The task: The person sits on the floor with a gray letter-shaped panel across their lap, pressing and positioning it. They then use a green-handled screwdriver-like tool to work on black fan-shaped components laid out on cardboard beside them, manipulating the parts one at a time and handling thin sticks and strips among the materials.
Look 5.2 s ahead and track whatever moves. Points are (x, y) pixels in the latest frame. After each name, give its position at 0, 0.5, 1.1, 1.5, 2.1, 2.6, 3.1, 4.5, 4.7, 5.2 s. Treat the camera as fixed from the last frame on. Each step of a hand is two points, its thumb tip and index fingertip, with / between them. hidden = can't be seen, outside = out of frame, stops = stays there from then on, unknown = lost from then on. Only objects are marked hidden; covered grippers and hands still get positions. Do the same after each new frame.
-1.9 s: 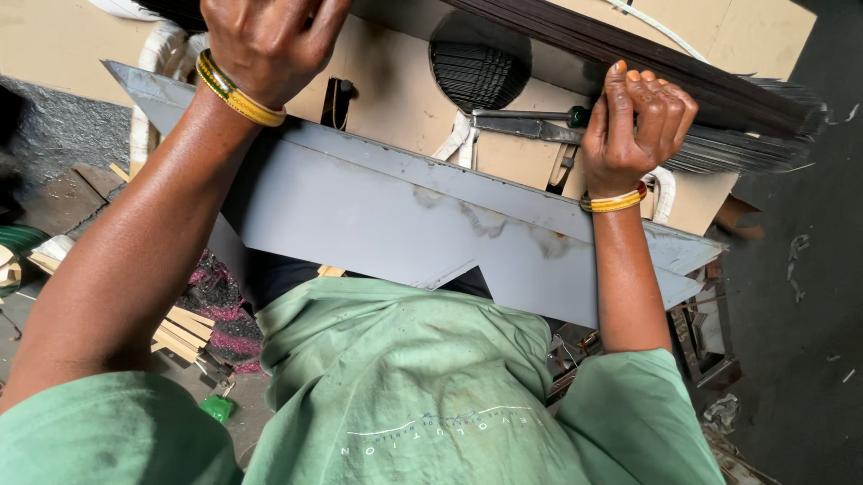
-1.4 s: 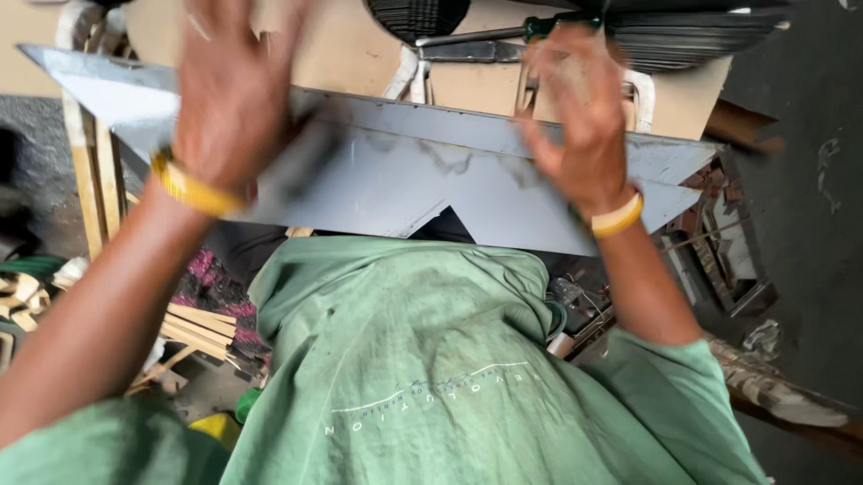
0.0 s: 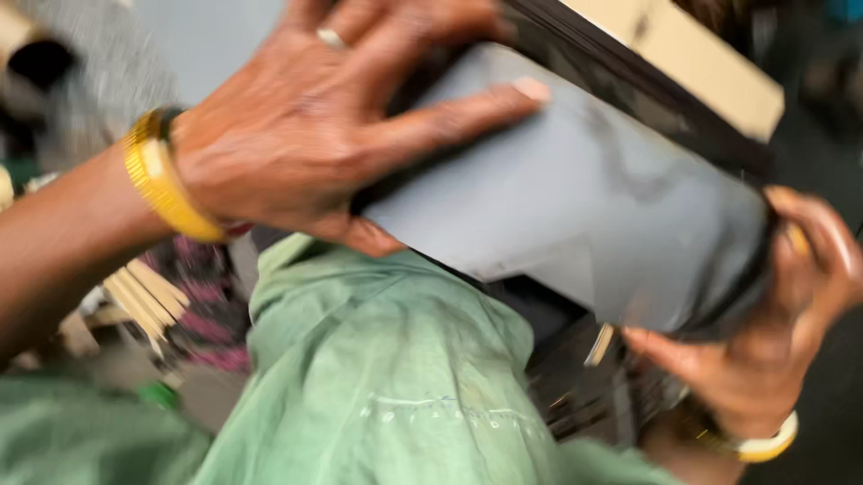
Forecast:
gray notched metal sheet with dark smudges: (566, 195) outside (83, 70) outside outside (194, 43) stops
green-handled screwdriver: (573, 130) (573, 130) (573, 130) (573, 130) (573, 130) (573, 130) (573, 130) (608, 133) (601, 117) (511, 45)
left hand: (380, 263)/(516, 90) outside (120, 84)/(10, 38) (178, 8)/outside outside (154, 40)/(60, 18) unknown
right hand: (617, 312)/(766, 216) (595, 97)/outside outside outside outside (607, 259)/(624, 209) (578, 261)/(599, 226) (630, 165)/(650, 141) (601, 140)/(620, 120) (489, 85)/(519, 33)

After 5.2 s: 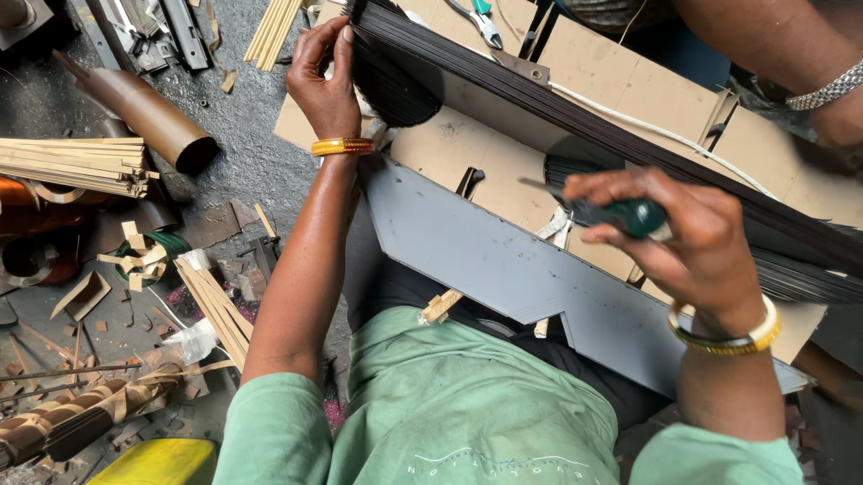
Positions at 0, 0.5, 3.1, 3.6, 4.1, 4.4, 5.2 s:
green-handled screwdriver: (593, 209) (503, 150) outside (377, 35) (565, 246) (813, 322) outside
right hand: (575, 240)/(600, 201) (481, 172)/(494, 139) outside (337, 39)/(360, 26) (598, 257)/(597, 239) outside (832, 341)/outside

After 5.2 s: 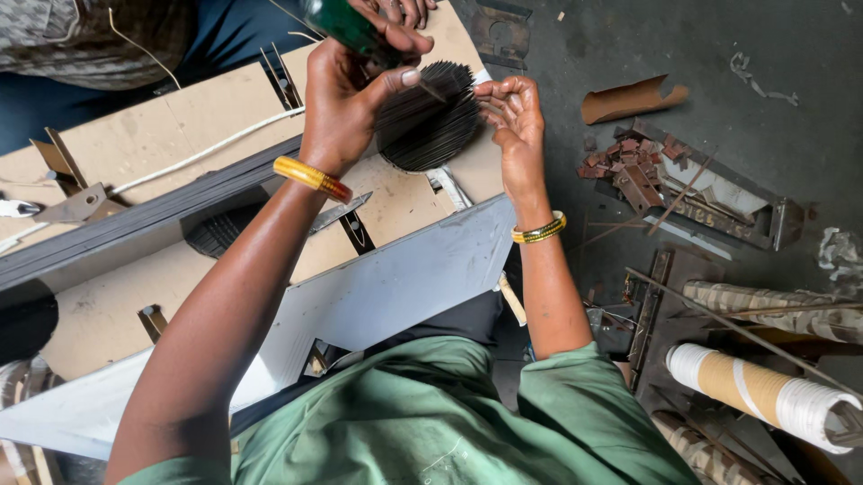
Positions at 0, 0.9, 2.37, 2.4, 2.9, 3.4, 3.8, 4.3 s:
green-handled screwdriver: (378, 51) (413, 41) (399, 47) (402, 48) (420, 47) (428, 56) (489, 57) (493, 81)
left hand: (417, 78)/(401, 46) (440, 59)/(423, 32) (423, 54)/(398, 32) (424, 55)/(400, 33) (446, 62)/(430, 40) (449, 78)/(446, 56) (474, 90)/(496, 42) (517, 108)/(503, 99)
right hand: (495, 138)/(499, 89) (494, 140)/(502, 91) (485, 92)/(511, 81) (484, 93)/(511, 82) (481, 98)/(505, 88) (482, 99)/(500, 88) (481, 100)/(496, 86) (488, 107)/(509, 80)

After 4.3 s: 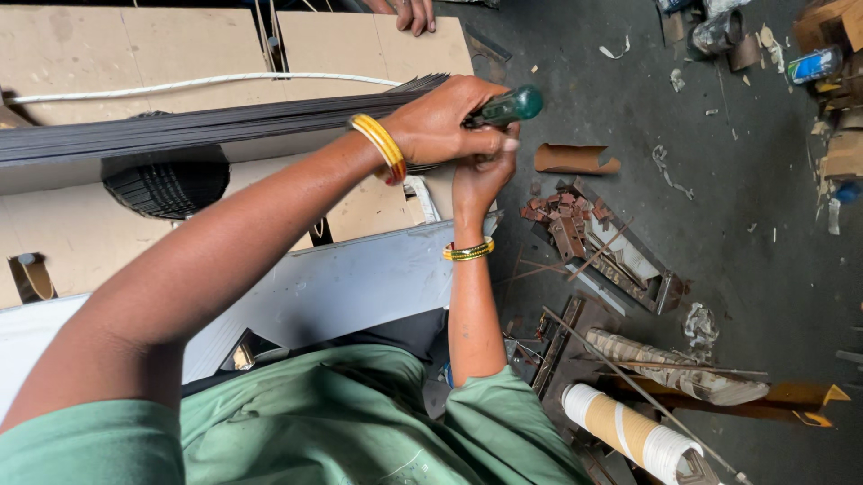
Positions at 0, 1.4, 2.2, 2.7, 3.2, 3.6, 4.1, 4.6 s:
green-handled screwdriver: (485, 116) (442, 189) (438, 197) (437, 153) (424, 183) (391, 189) stops
small thin wooden stick: hidden (468, 125) (464, 120) (497, 134) (481, 123) stops
left hand: (505, 149)/(494, 136) (475, 167)/(440, 169) (469, 174)/(436, 177) (439, 169)/(441, 144) (397, 191)/(404, 180) (197, 219)/(214, 186) unknown
right hand: (469, 136)/(494, 117) (491, 131)/(478, 117) (474, 126)/(462, 112) (494, 141)/(505, 114) (489, 168)/(504, 149) (467, 107)/(482, 95) (477, 67)/(471, 68) (484, 62)/(476, 64)

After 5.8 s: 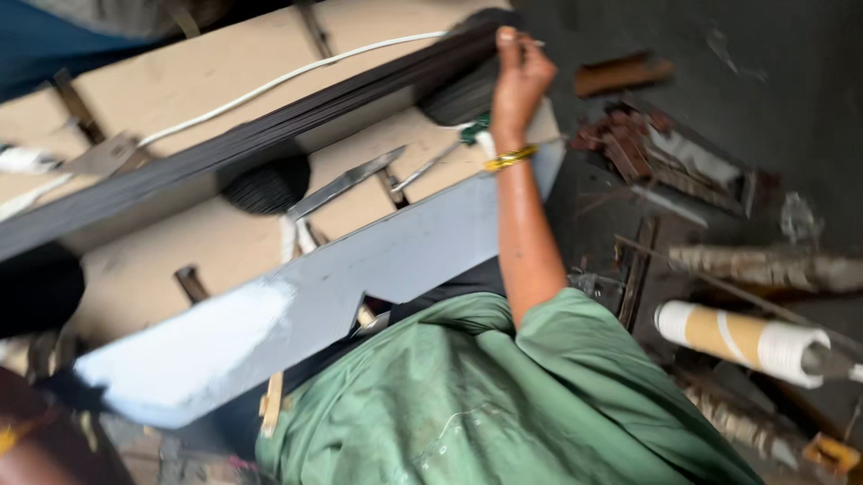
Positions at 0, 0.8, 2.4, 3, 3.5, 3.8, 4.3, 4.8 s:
gray notched metal sheet: (344, 273) (344, 273) (344, 273) (344, 273) (344, 273) (344, 273) (365, 275) (383, 271)
left hand: (27, 333)/outside (62, 341)/(24, 351) unknown
right hand: (509, 28)/(507, 36) (499, 43)/(493, 46) (566, 92)/(590, 70) (573, 188)/(601, 141) (588, 174)/(625, 133) (578, 174)/(605, 139) (581, 173)/(601, 137) (624, 168)/(638, 133)

